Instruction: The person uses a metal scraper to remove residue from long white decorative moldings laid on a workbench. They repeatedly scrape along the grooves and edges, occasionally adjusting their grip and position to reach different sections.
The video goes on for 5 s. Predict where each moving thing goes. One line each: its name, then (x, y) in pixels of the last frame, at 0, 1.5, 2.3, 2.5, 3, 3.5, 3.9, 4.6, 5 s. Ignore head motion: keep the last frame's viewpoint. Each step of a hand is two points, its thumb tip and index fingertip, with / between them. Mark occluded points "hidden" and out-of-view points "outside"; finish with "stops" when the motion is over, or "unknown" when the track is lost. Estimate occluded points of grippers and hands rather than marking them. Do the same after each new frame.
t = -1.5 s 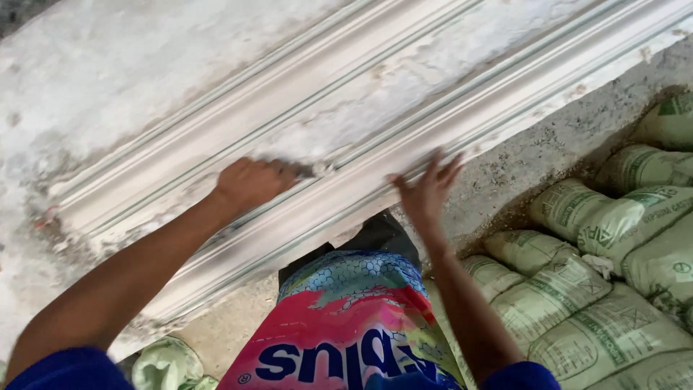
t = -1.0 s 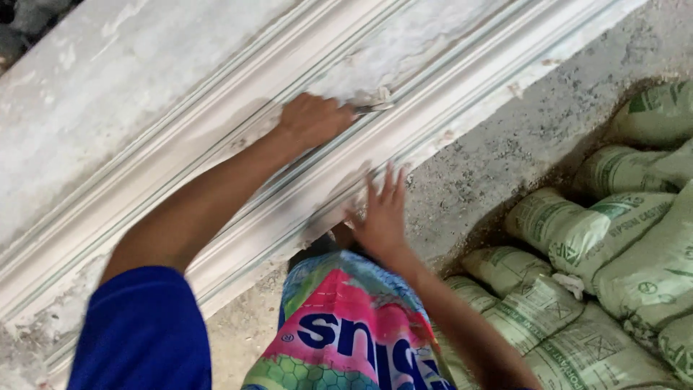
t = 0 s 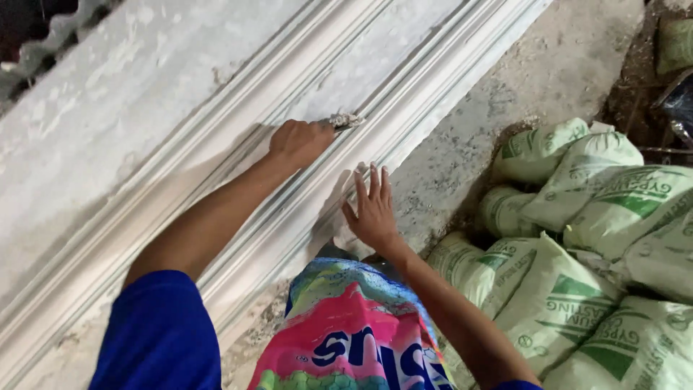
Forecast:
metal scraper: (339, 122) outside outside outside outside outside outside outside outside
left hand: (321, 135)/(314, 145) outside outside outside outside outside outside outside outside
right hand: (341, 202)/(354, 170) outside outside outside outside outside outside outside outside

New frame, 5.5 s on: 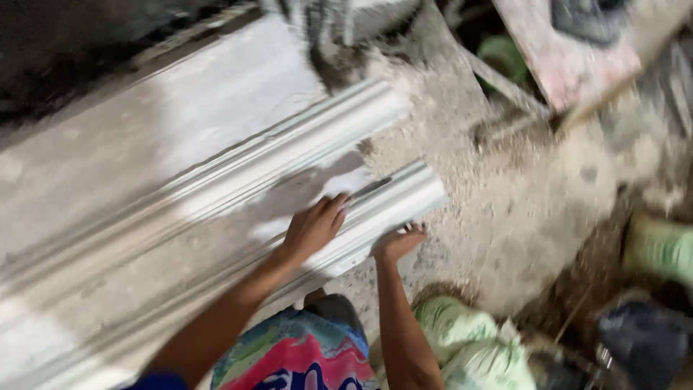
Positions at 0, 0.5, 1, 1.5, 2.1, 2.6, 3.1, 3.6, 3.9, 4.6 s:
metal scraper: (251, 248) outside outside outside outside outside outside outside outside outside
left hand: (344, 214)/(347, 193) outside outside outside outside outside outside outside outside outside

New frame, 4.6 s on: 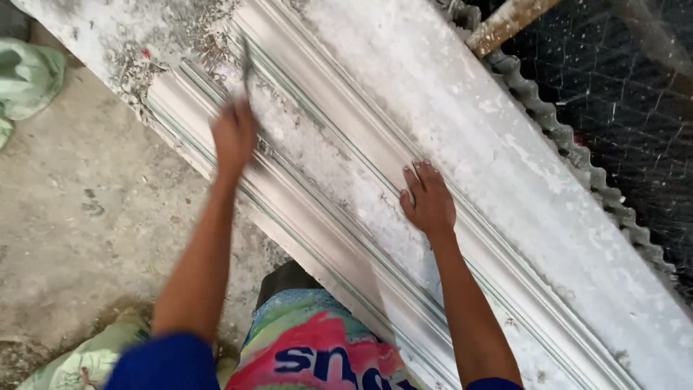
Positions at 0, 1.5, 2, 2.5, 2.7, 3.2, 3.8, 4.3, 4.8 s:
metal scraper: (246, 74) (303, 115) (379, 187) (406, 215) (437, 247) (411, 218) (531, 338) outside outside
left hand: (247, 103)/(244, 107) (272, 118)/(283, 121) (339, 195)/(357, 195) (375, 217)/(386, 219) (402, 251)/(418, 251) (388, 221)/(396, 219) (510, 340)/(514, 339) outside outside
right hand: (403, 190)/(404, 167) (352, 326)/(380, 330) (369, 329)/(395, 329) (368, 344)/(392, 347) (374, 321)/(400, 321) outside outside outside outside

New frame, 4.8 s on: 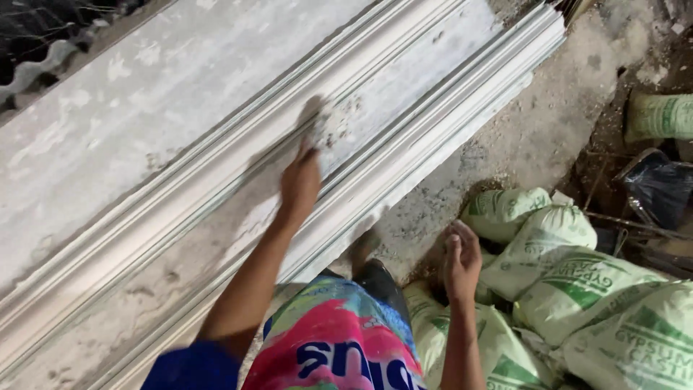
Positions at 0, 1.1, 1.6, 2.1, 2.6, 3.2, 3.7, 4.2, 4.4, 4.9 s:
metal scraper: (314, 132) (482, 5) outside outside outside outside outside outside (433, 12) (366, 243)
left hand: (317, 163)/(321, 152) (488, 32)/(486, 20) (519, 12)/outside outside outside outside outside outside (441, 44)/(425, 34) (400, 257)/(389, 248)
right hand: (455, 236)/(457, 224) (544, 1)/outside outside (538, 5)/outside (541, 3)/outside (535, 11)/(534, 3) (532, 11)/(529, 7) (535, 8)/(532, 4) (536, 7)/outside (507, 50)/(504, 40)

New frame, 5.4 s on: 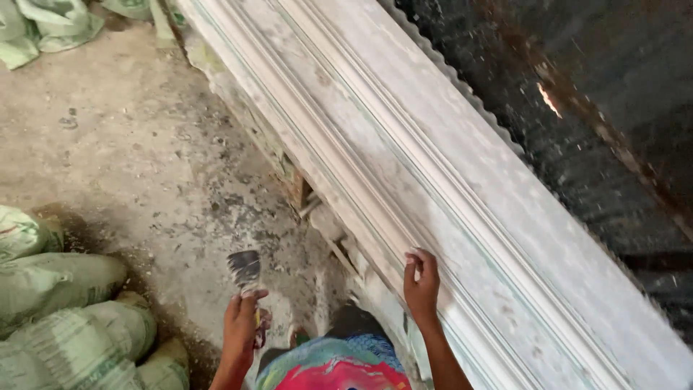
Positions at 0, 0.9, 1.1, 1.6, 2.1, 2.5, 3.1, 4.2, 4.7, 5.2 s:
metal scraper: (247, 280) (269, 45) (282, 34) outside outside outside outside (336, 41) outside (316, 10)
left hand: (251, 289)/(268, 292) (275, 55)/(274, 65) (277, 31)/(279, 44) outside outside outside outside (329, 29)/(333, 38) outside (313, 0)/(320, 10)
right hand: (412, 262)/(413, 250) (277, 66)/(290, 56) (279, 56)/(288, 50) outside outside outside outside (368, 75)/(377, 95) (369, 76)/(379, 100) (373, 73)/(382, 91)

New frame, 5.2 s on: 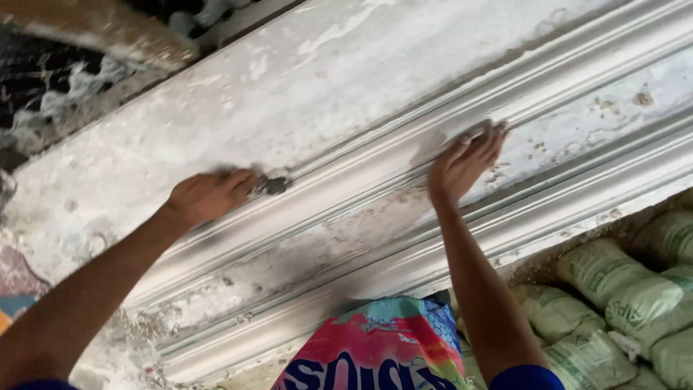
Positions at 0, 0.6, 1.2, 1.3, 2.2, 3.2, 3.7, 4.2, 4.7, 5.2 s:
metal scraper: (263, 186) (542, 41) (497, 71) (477, 79) (621, 2) outside outside outside outside outside
left hand: (252, 194)/(257, 177) (508, 55)/(513, 50) (487, 79)/(483, 67) (474, 90)/(464, 79) (612, 10)/outside outside outside outside outside outside
right hand: (466, 136)/(488, 119) (477, 143)/(502, 128) outside outside outside outside outside outside outside outside

